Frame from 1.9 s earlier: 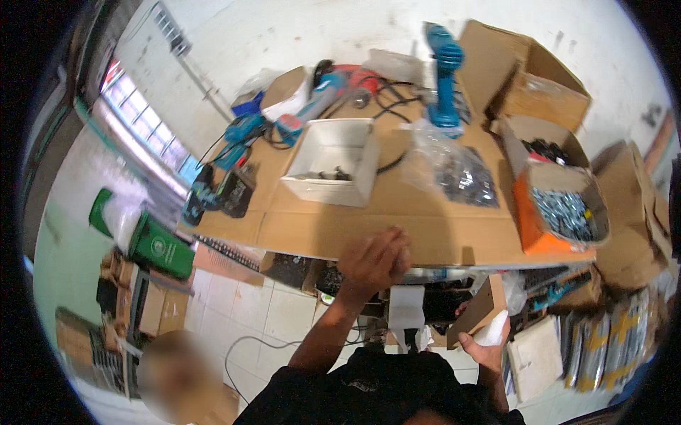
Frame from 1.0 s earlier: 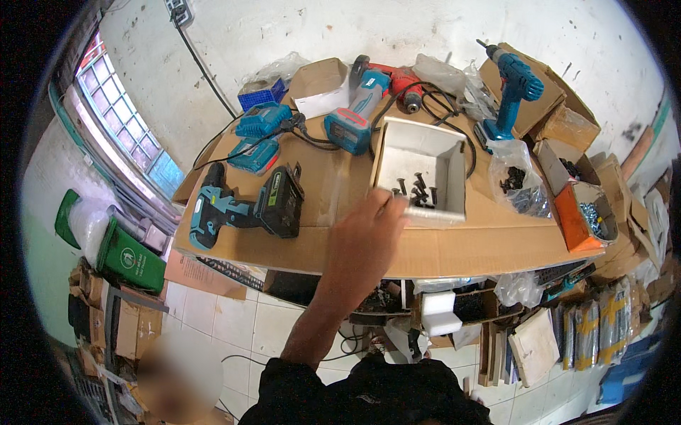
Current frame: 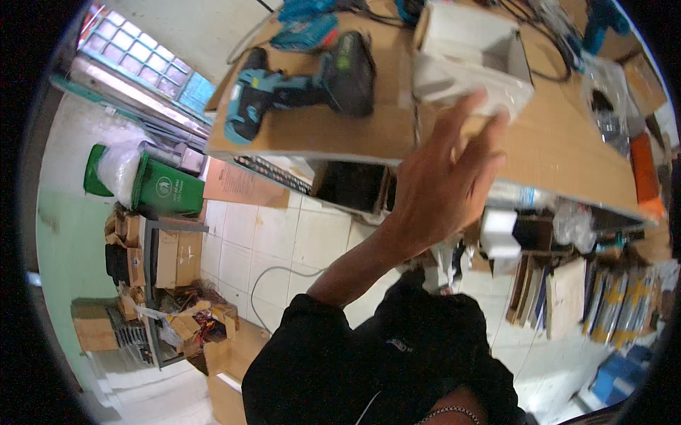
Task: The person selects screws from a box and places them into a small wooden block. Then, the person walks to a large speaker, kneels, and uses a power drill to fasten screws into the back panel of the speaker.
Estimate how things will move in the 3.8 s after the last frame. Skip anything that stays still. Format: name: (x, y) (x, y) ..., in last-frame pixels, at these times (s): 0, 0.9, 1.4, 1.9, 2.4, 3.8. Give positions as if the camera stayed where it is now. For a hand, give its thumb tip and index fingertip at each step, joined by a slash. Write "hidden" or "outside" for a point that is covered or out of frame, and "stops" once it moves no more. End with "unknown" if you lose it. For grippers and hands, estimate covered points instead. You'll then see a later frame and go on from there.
small wooden block: (475, 338) (434, 372) (416, 353) (383, 340) stops
white foam piece: hidden (440, 368) (421, 340) (390, 329) stops
left hand: (490, 161)/(498, 119) (384, 347)/(382, 330) (374, 305)/(376, 295) (400, 205)/(401, 188) (409, 207)/(409, 175) (426, 209)/(430, 177)
right hand: (478, 339)/(480, 338) (435, 373)/(435, 371) (419, 347)/(413, 350) (387, 335)/(382, 339) stops

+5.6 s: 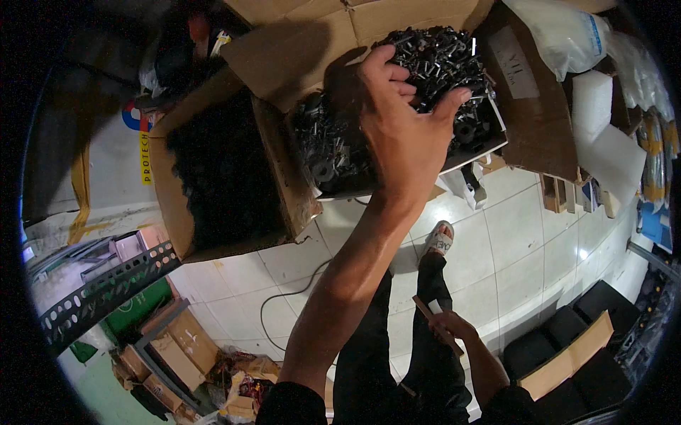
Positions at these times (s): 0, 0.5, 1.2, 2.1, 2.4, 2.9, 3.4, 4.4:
small wooden block: (436, 324) (435, 322) (434, 325) (431, 325) (432, 325) (429, 324) (426, 321) (422, 321)
white foam piece: (435, 307) (433, 305) (429, 307) (428, 309) (427, 309) (425, 308) (422, 305) (419, 305)
left hand: (465, 101)/(397, 53) (403, 223)/(397, 209) (386, 257)/(382, 246) (379, 93)/(369, 82) (367, 90)/(355, 80) (379, 116)/(372, 101) (368, 109)/(366, 92) (378, 161)/(390, 142)
right hand: (431, 321)/(431, 325) (430, 321)/(431, 317) (428, 322)/(429, 318) (426, 324)/(428, 318) (427, 323)/(427, 318) (429, 320)/(426, 315) (422, 318)/(423, 315) (422, 318)/(421, 312)

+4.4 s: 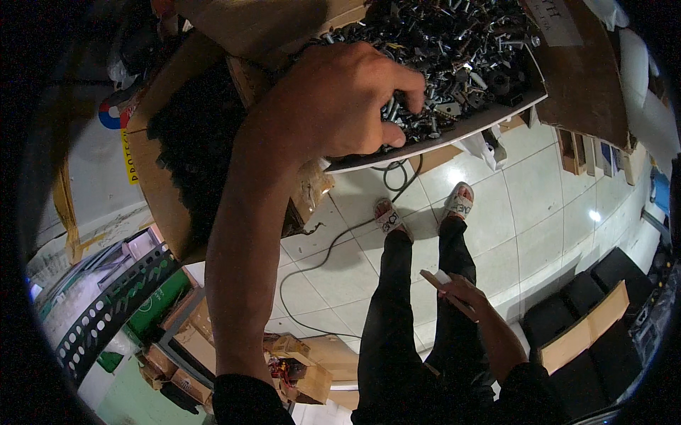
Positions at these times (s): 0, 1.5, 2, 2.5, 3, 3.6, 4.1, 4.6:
small wooden block: (447, 294) (446, 293) (445, 292) (445, 291) (442, 291) (478, 245) (472, 217) (473, 217)
white foam piece: (443, 277) (440, 276) (439, 275) (439, 274) (437, 274) (502, 241) (503, 210) (503, 212)
left hand: (398, 124)/(411, 100) (407, 103)/(404, 89) (397, 99)/(394, 88) (434, 84)/(421, 83) (420, 96)/(417, 89) (444, 100)/(439, 97) (429, 107)/(421, 106) (439, 114)/(431, 103)
right hand: (447, 292)/(445, 285) (446, 289)/(441, 284) (447, 282)/(439, 280) (445, 288)/(441, 280) (441, 288)/(438, 279) (471, 273)/(472, 226) (483, 262)/(465, 203) (475, 257)/(470, 203)

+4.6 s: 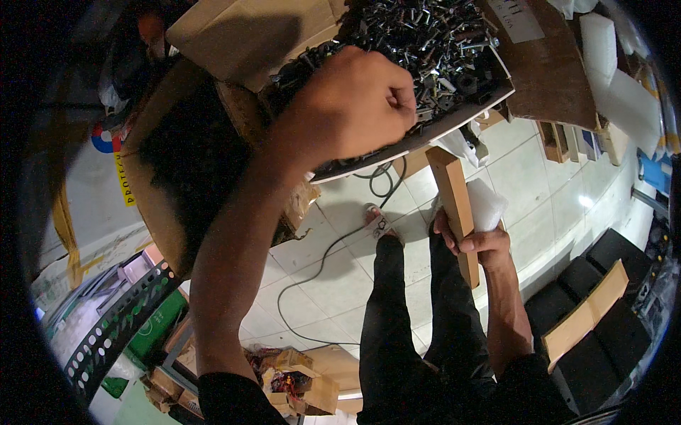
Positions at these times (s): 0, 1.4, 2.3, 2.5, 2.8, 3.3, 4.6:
small wooden block: (455, 212) (455, 205) (448, 217) (482, 242) (469, 257) (472, 259) (485, 248)
white foam piece: (484, 205) (483, 195) (471, 199) (480, 226) (492, 269) hidden (514, 243)
left hand: (412, 119)/(405, 110) (410, 149)/(412, 137) (408, 156)/(409, 142) (395, 201)/(400, 188) (418, 277)/(435, 247) (403, 248)/(394, 219) (441, 254)/(438, 242)
right hand: (461, 250)/(452, 200) (459, 238)/(462, 184) (478, 235)/(433, 220) (489, 274)/(454, 232) (476, 297)/(435, 223) (481, 282)/(454, 239) (505, 284)/(448, 231)

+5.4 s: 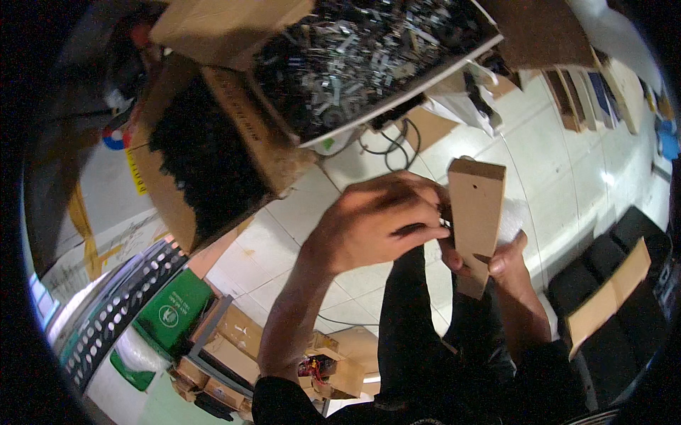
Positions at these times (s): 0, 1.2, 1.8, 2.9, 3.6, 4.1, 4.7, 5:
small wooden block: (476, 223) (454, 229) (452, 226) (442, 230) (440, 230) (449, 228) (467, 212) (483, 195)
white foam piece: (512, 221) (477, 217) (477, 210) (466, 216) (463, 214) (469, 211) (484, 191) (507, 180)
left hand: (436, 233)/(430, 220) (336, 44)/(354, 13) (309, 100)/(312, 62) (321, 87)/(322, 48) (288, 50)/(279, 53) (344, 105)/(306, 87) (335, 89)/(329, 73) (341, 96)/(336, 82)
right hand: (501, 270)/(447, 212) (469, 251)/(433, 213) (469, 246)/(429, 209) (455, 250)/(424, 218) (457, 247)/(427, 219) (469, 244)/(428, 215) (490, 226)/(442, 201) (512, 223)/(444, 181)

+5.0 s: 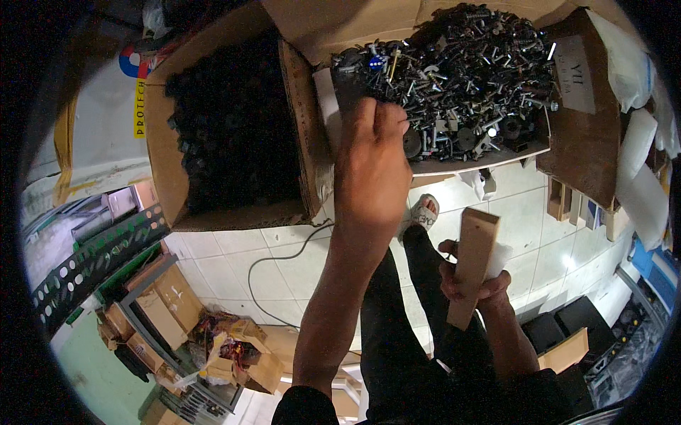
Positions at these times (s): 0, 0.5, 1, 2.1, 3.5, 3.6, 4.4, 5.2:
small wooden block: (472, 266) (509, 206) (496, 239) (527, 261) (533, 252) (534, 250) (503, 313) outside
white foam piece: (497, 260) (542, 209) hidden hidden hidden hidden (540, 327) hidden
dark metal screw: hidden (407, 156) (440, 201) hidden hidden hidden (496, 262) hidden
left hand: (395, 135)/(397, 120) (401, 161)/(390, 147) (443, 207)/(418, 189) (419, 157)/(378, 124) (424, 107)/(423, 96) (424, 107)/(423, 96) (481, 275)/(485, 254) unknown
right hand: (488, 295)/(443, 240) (520, 245)/(482, 179) (499, 290)/(460, 221) (535, 289)/(510, 216) (536, 282)/(513, 218) (536, 280)/(514, 216) (506, 365)/(506, 289) outside

